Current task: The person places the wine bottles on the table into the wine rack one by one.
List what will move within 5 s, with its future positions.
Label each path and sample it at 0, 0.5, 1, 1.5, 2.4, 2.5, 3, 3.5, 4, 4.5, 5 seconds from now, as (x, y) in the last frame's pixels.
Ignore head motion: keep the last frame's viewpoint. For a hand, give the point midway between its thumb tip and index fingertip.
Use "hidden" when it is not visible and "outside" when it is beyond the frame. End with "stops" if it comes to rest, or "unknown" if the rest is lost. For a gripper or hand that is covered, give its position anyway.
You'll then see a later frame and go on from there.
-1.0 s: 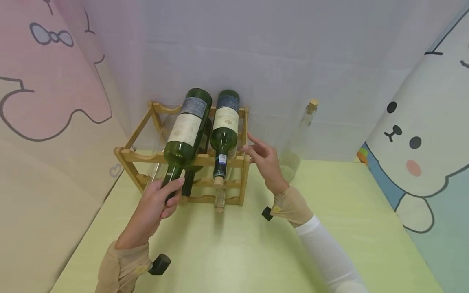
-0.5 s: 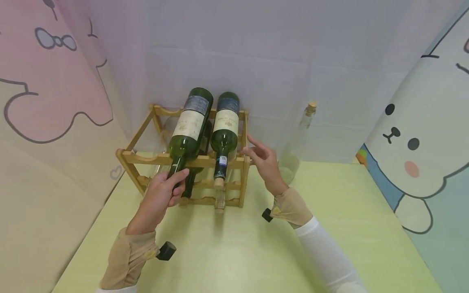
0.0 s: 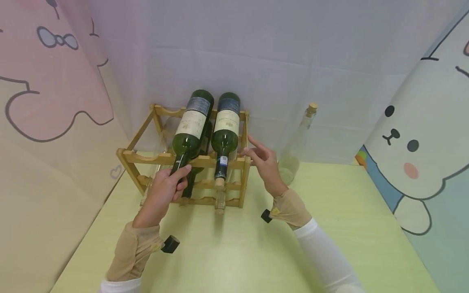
left hand: (187, 173) (189, 170) (190, 168) (187, 176) (189, 171) (189, 171) (189, 170) (169, 167) (193, 171) (286, 206) (284, 204)
right hand: (246, 142) (246, 142) (247, 142) (246, 142) (247, 142) (247, 142) (249, 145) (283, 168) (297, 166) (287, 166) (279, 168)

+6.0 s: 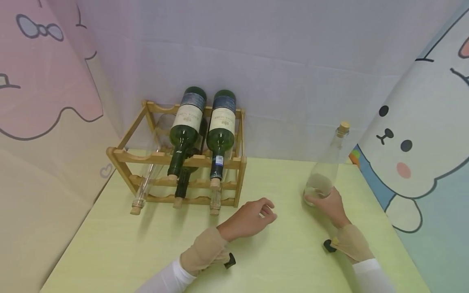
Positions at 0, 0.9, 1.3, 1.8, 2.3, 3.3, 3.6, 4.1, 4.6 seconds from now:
clear corked bottle with white and gold label: (325, 168) (330, 189) (334, 196) (332, 206) (318, 214) (306, 223) stops
left hand: (275, 212) (271, 216) (271, 216) (276, 215) (282, 215) (294, 242) (288, 252) (284, 252) (282, 252)
right hand: (311, 190) (326, 203) (334, 208) (338, 211) (335, 213) (333, 211) (332, 212) (329, 212) (333, 206)

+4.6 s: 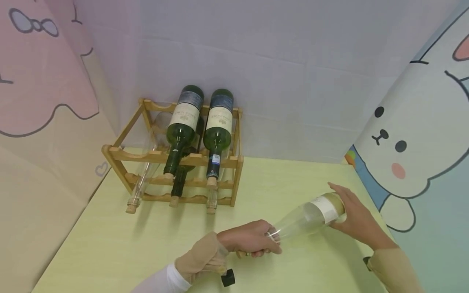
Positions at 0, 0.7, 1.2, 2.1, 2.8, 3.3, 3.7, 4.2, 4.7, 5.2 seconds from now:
clear corked bottle with white and gold label: (299, 222) (292, 207) (283, 189) (257, 155) (218, 136) (196, 127) (176, 126) (147, 130) (138, 133) (136, 138)
left hand: (277, 251) (270, 242) (263, 229) (238, 202) (212, 184) (195, 180) (177, 179) (152, 176) (146, 175) (138, 177)
right hand: (329, 205) (319, 195) (302, 184) (285, 163) (265, 147) (247, 137) (239, 140) stops

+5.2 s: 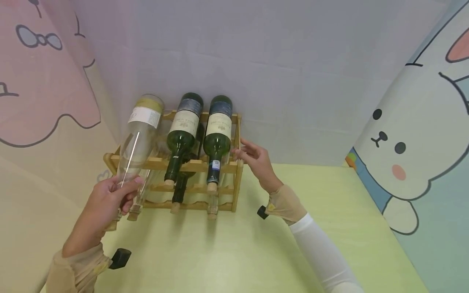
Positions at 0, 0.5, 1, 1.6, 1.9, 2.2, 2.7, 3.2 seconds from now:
clear corked bottle with white and gold label: (137, 145) (138, 145) (137, 143) (140, 140) (142, 137) stops
left hand: (139, 183) (134, 181) (129, 195) (135, 182) (138, 175) (140, 169) (131, 168) (131, 174)

